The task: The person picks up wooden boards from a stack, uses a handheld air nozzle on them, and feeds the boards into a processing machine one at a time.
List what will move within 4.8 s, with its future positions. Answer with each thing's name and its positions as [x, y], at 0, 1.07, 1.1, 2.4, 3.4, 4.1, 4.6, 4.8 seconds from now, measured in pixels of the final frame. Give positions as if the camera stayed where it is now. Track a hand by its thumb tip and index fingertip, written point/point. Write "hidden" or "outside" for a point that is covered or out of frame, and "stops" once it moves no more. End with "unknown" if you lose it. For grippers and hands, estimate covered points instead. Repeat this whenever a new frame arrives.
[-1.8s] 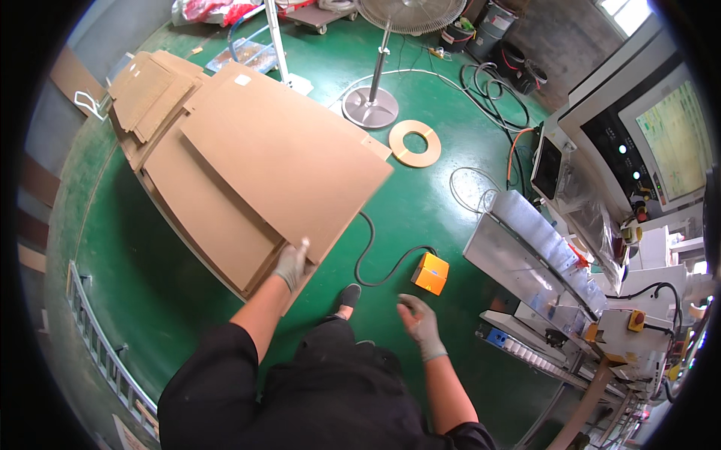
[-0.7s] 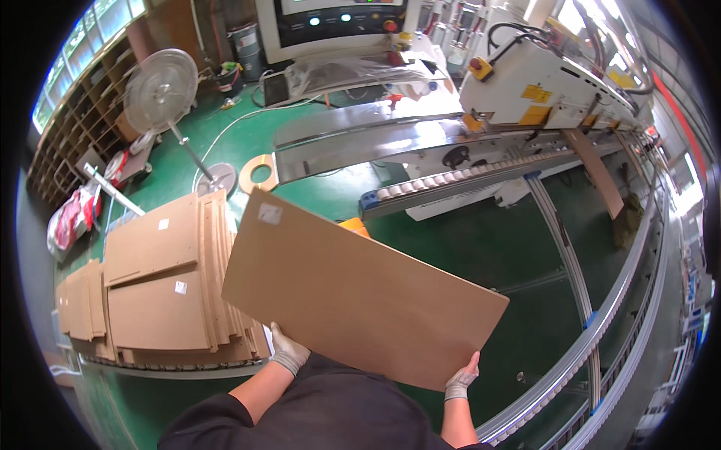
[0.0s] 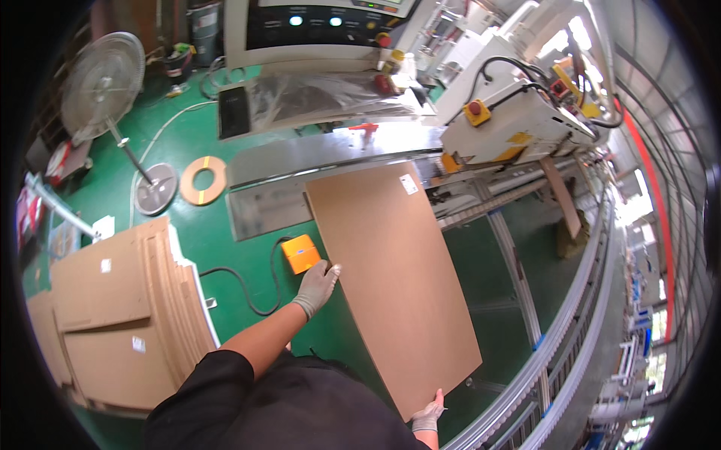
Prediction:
wide brown wooden board with white label: [392, 281] [441, 246] [443, 247] [561, 194] stops
brown wooden board with corner label: [115, 366] [115, 366] [115, 366] [115, 360] [203, 403] [326, 375] [394, 286] [409, 273]
left hand: [339, 267]/[331, 274] [400, 226]/[397, 238] [403, 225]/[400, 237] [179, 403]/[187, 406] [277, 404]/[287, 397] [259, 390]/[266, 374] [335, 280]/[326, 289] [350, 267]/[330, 271]
right hand: [442, 390]/[427, 380] [493, 350]/[484, 346] [494, 348]/[486, 344] [354, 244]/[358, 245] [292, 364]/[290, 351] [439, 337]/[425, 333] [445, 370]/[430, 359] [451, 374]/[437, 365]

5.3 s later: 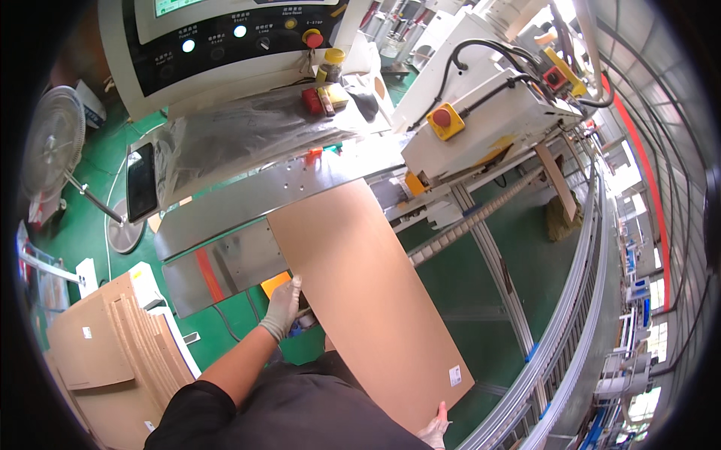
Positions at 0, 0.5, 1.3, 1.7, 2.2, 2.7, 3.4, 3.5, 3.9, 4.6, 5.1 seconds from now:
brown wooden board with corner label: [366, 298] [407, 276] [552, 190] stops
brown wooden board with groove and holes: [88, 346] [88, 346] [88, 346] [88, 346] [87, 351] [86, 362] [171, 411] [191, 421] [266, 434] [337, 373] [335, 344]
left hand: [299, 276]/[304, 283] [354, 249]/[352, 265] [302, 280]/[297, 284] [165, 367]/[170, 365] [134, 364]/[142, 366] [141, 370]/[146, 372] [260, 427]/[268, 423] [238, 431]/[247, 424] [219, 437]/[228, 422] [283, 366]/[294, 362] [281, 313]/[281, 313]
right hand: [445, 400]/[429, 392] [478, 371]/[463, 364] [390, 269]/[389, 253] [276, 315]/[283, 311] [275, 312]/[280, 306] [277, 314]/[280, 308] [263, 400]/[263, 395] [284, 403]/[283, 397] [374, 406]/[365, 409] [411, 419]/[397, 409] [432, 426]/[414, 413]

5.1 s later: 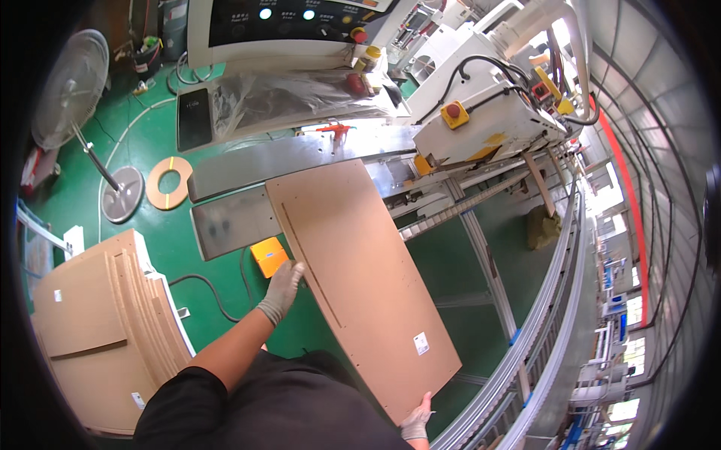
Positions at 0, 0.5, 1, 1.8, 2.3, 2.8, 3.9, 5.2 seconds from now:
brown wooden board with groove and holes: [360, 281] [378, 253] [425, 234] [484, 219] stops
brown wooden board with mid-edge label: [79, 307] [79, 307] [79, 307] [79, 307] [79, 307] [77, 301] [138, 354] [225, 396]
left hand: [298, 265]/[294, 269] [322, 243]/[315, 259] [373, 225]/[371, 237] [342, 246]/[338, 249] [120, 345]/[127, 347] [129, 317]/[136, 328] [193, 385]/[201, 375] [254, 423]/[263, 404]
right hand: [431, 392]/[411, 381] [443, 383]/[426, 375] [470, 355]/[458, 350] [408, 242]/[413, 230] [328, 250]/[331, 248] [332, 249]/[336, 247] [336, 242]/[341, 238] [295, 390]/[284, 378]

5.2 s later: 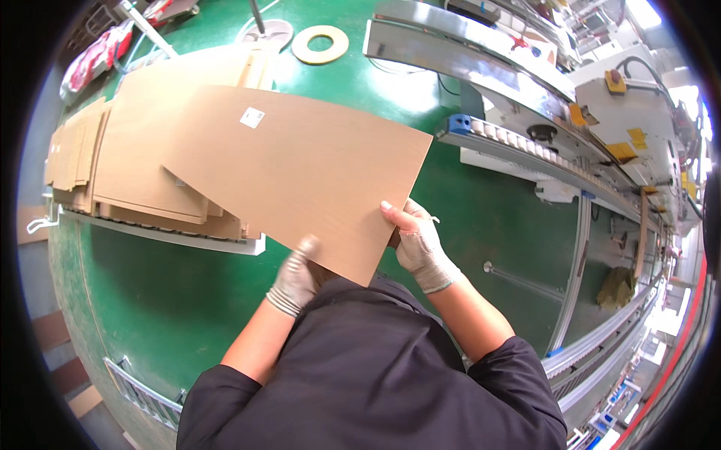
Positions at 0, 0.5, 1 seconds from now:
brown wooden board with mid-edge label: [299, 174] [363, 169] [451, 136]
left hand: [302, 227]/[324, 221] [268, 186]/[284, 181] [398, 169]/[403, 167]
right hand: [388, 202]/[379, 190] [473, 236]/[468, 232] [474, 317]/[467, 306]

